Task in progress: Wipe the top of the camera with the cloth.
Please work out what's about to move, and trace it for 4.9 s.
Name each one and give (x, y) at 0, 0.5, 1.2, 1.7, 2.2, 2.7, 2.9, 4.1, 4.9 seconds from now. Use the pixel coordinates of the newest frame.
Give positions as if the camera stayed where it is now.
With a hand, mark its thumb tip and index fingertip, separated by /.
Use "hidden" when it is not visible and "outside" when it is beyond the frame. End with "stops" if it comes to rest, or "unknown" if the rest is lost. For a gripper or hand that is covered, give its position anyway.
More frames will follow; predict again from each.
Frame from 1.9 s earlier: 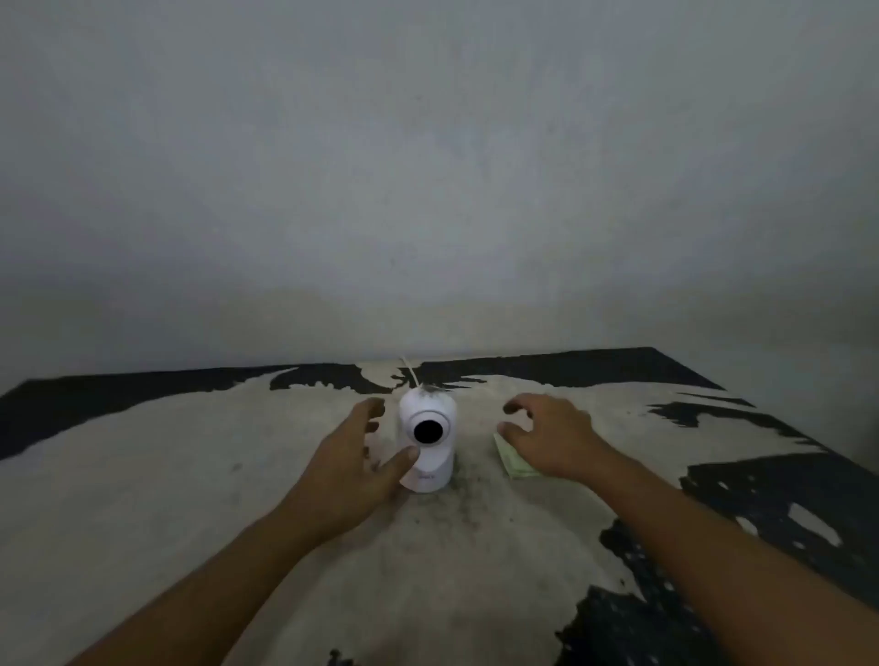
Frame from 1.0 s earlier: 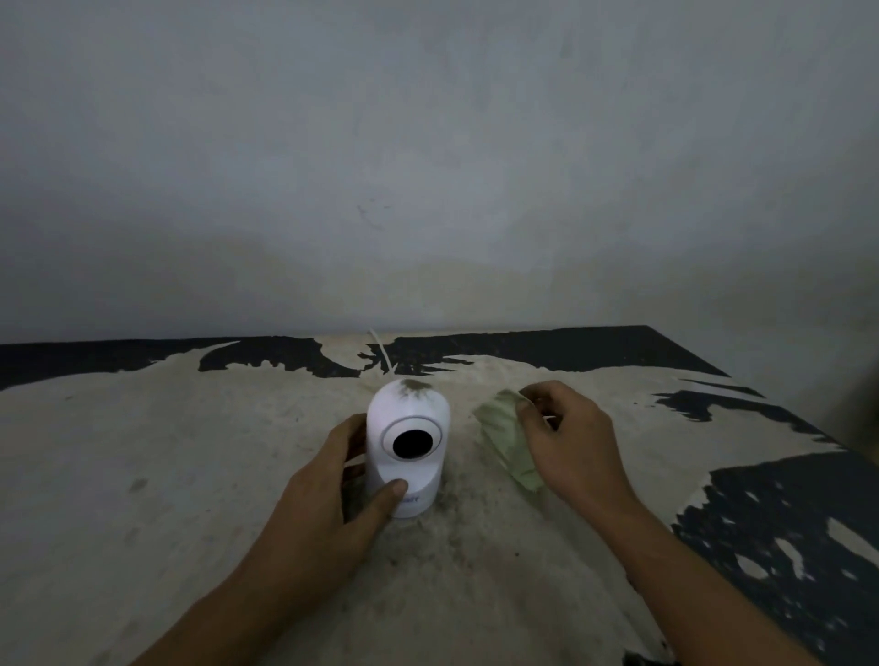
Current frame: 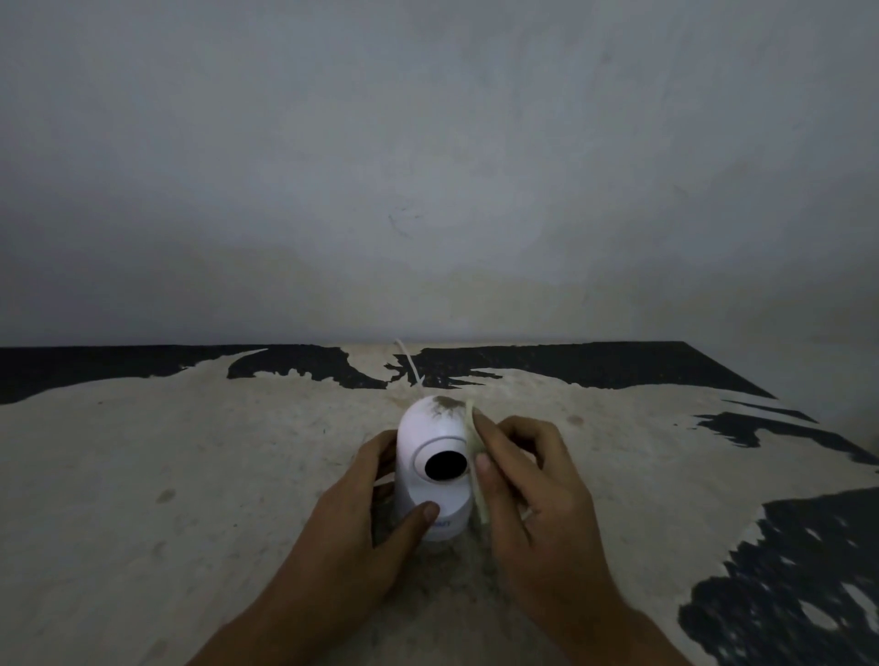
light green cloth: (479, 456) (502, 426) (513, 420) (512, 415) (505, 407) (509, 414) (504, 407) (516, 421) (509, 423)
right hand: (487, 454)/(484, 404) (510, 452)/(488, 403) (510, 444)/(487, 395) (509, 442)/(485, 394) (494, 432)/(474, 389) (496, 436)/(479, 395) (494, 435)/(476, 391) (506, 435)/(493, 403) (506, 446)/(485, 400)

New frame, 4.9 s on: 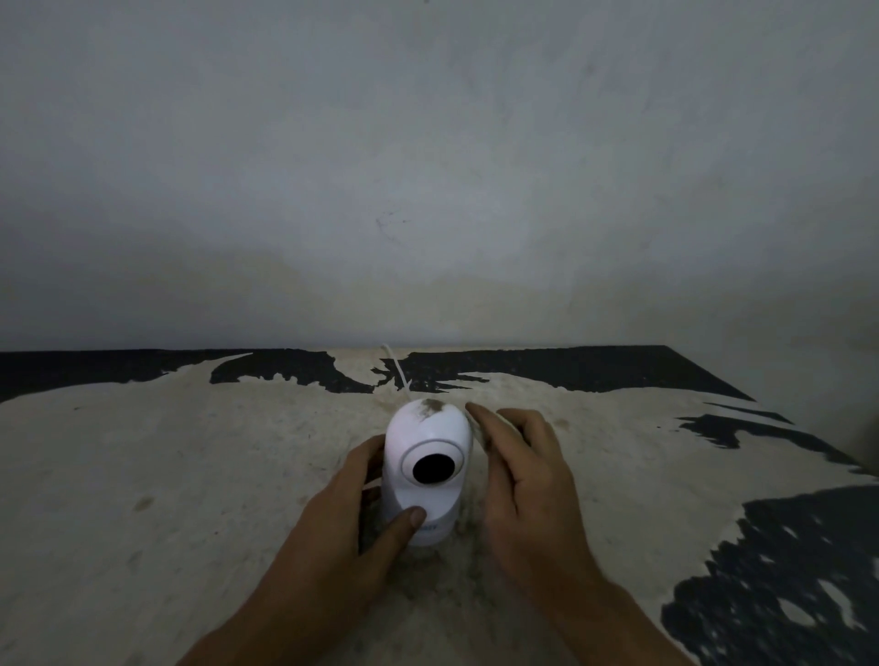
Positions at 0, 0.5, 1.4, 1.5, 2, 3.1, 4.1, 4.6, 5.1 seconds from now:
light green cloth: (494, 426) (479, 440) (466, 423) (470, 420) (482, 421) (433, 422) (436, 425) (476, 430) (460, 399)
left hand: (432, 514)/(405, 433) (432, 517)/(404, 436) (430, 509)/(396, 421) (430, 508)/(398, 425) (431, 511)/(399, 424) (425, 499)/(391, 419) (436, 506)/(399, 421) (432, 507)/(399, 425) (433, 500)/(395, 420)
right hand: (491, 448)/(471, 403) (486, 453)/(471, 413) (437, 453)/(442, 407) (451, 449)/(450, 402) (459, 455)/(458, 402) (416, 480)/(409, 437) (429, 456)/(429, 399) (478, 422)/(450, 432) (471, 400)/(442, 421)

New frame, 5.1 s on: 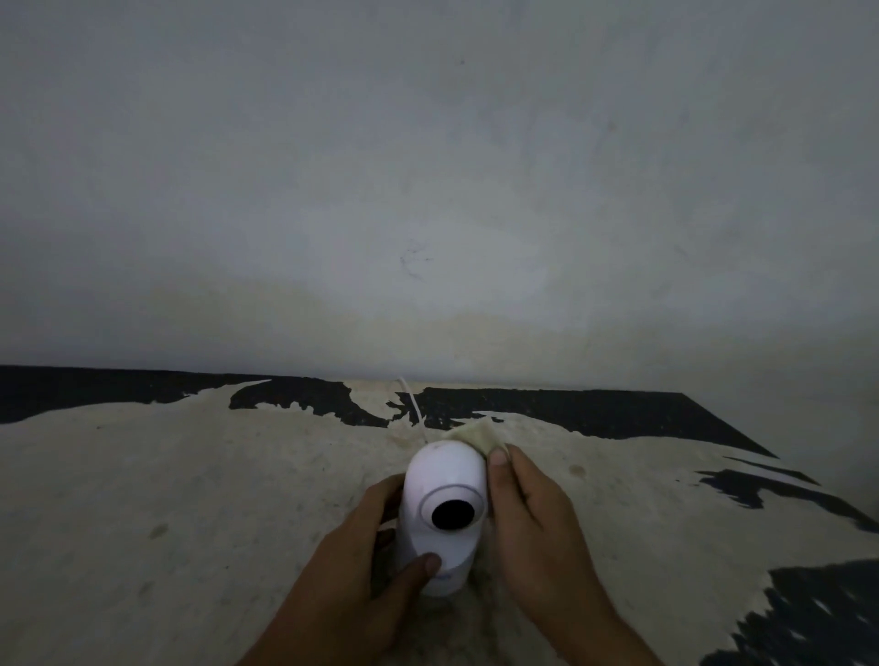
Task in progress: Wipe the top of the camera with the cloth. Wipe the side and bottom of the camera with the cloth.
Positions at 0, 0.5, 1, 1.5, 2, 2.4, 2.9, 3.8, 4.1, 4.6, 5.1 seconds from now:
light green cloth: (482, 444) (433, 458) (431, 492) (410, 475) (461, 445) (417, 506) (434, 460) (475, 559) (486, 544) (447, 467) (493, 476)
left hand: (450, 547)/(414, 460) (444, 559)/(389, 455) (436, 556)/(386, 456) (442, 554)/(388, 457) (447, 555)/(388, 456) (440, 563)/(385, 452) (449, 554)/(387, 450) (447, 572)/(395, 456) (447, 573)/(395, 457) (441, 567)/(393, 461) (452, 566)/(398, 458)
right hand: (493, 445)/(462, 464) (439, 480)/(422, 457) (400, 571)/(398, 513) (413, 491)/(398, 448) (482, 415)/(415, 465) (375, 518)/(378, 499) (430, 506)/(412, 430) (428, 601)/(480, 494) (439, 612)/(509, 482) (360, 575)/(392, 493) (503, 496)/(494, 441)

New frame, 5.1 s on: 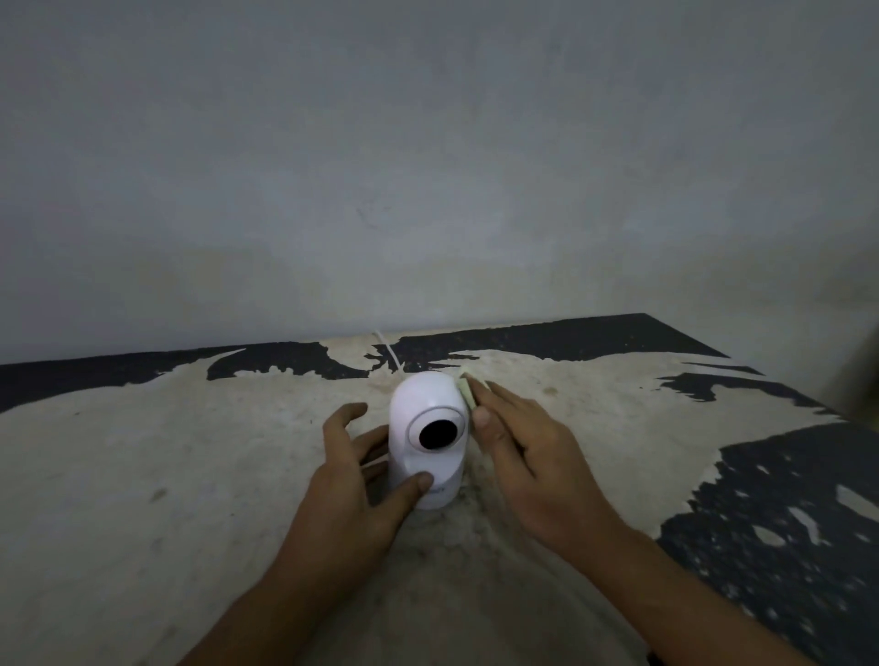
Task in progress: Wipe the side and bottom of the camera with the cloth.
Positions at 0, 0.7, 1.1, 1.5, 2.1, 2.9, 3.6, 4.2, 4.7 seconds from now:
light green cloth: (467, 395) (479, 485) (476, 477) (448, 478) (474, 495) (460, 423) (443, 414) (426, 422) (437, 422)
left hand: (439, 478)/(378, 394) (437, 484)/(379, 395) (435, 483)/(380, 396) (432, 483)/(379, 397) (431, 481)/(380, 397) (430, 480)/(384, 399) (432, 477)/(382, 395) (429, 475)/(378, 391) (380, 442)/(395, 377)
right hand: (477, 411)/(465, 365) (474, 451)/(473, 434) (468, 464)/(461, 451) (450, 492)/(440, 473) (470, 490)/(462, 474) (453, 432)/(446, 405) (464, 436)/(458, 415) (427, 462)/(408, 429) (442, 459)/(426, 428)

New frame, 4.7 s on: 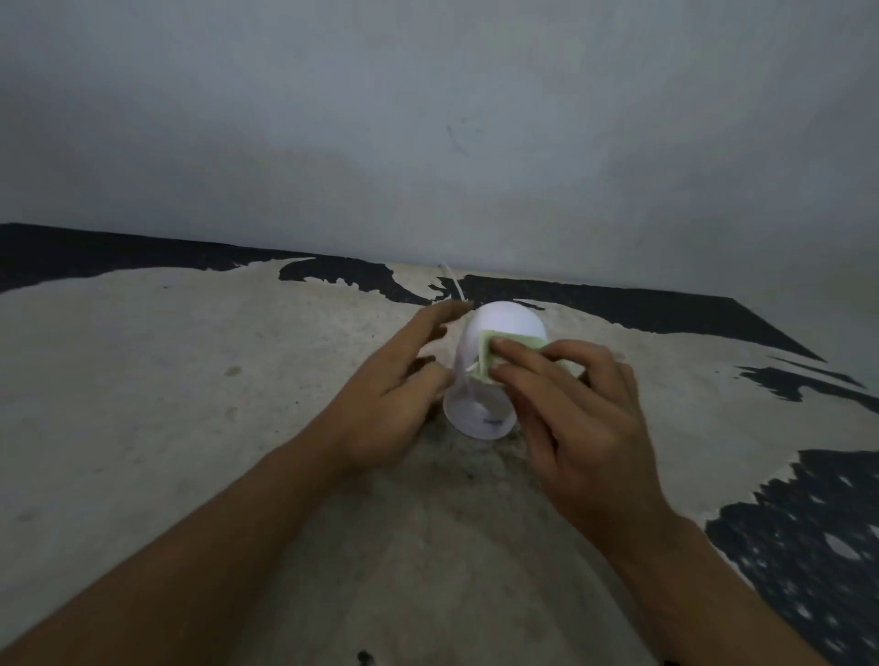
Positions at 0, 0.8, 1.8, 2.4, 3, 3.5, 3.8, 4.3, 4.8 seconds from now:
light green cloth: (515, 353) (467, 407) (532, 415) (551, 381) (539, 430) (558, 408) (603, 401) (606, 399) (591, 402)
left hand: (452, 361)/(480, 298) (433, 320)/(485, 300) (506, 395)/(478, 313) (494, 390)/(475, 310) (496, 392)/(480, 312) (496, 393)/(480, 312) (495, 395)/(477, 314) stops
right hand: (515, 390)/(502, 357) (483, 437)/(471, 405) (531, 400)/(534, 382) (552, 360)/(562, 343) (537, 393)/(544, 396) (562, 384)/(579, 347) (600, 374)/(611, 370) (641, 348)/(650, 350) (625, 386)/(622, 367)

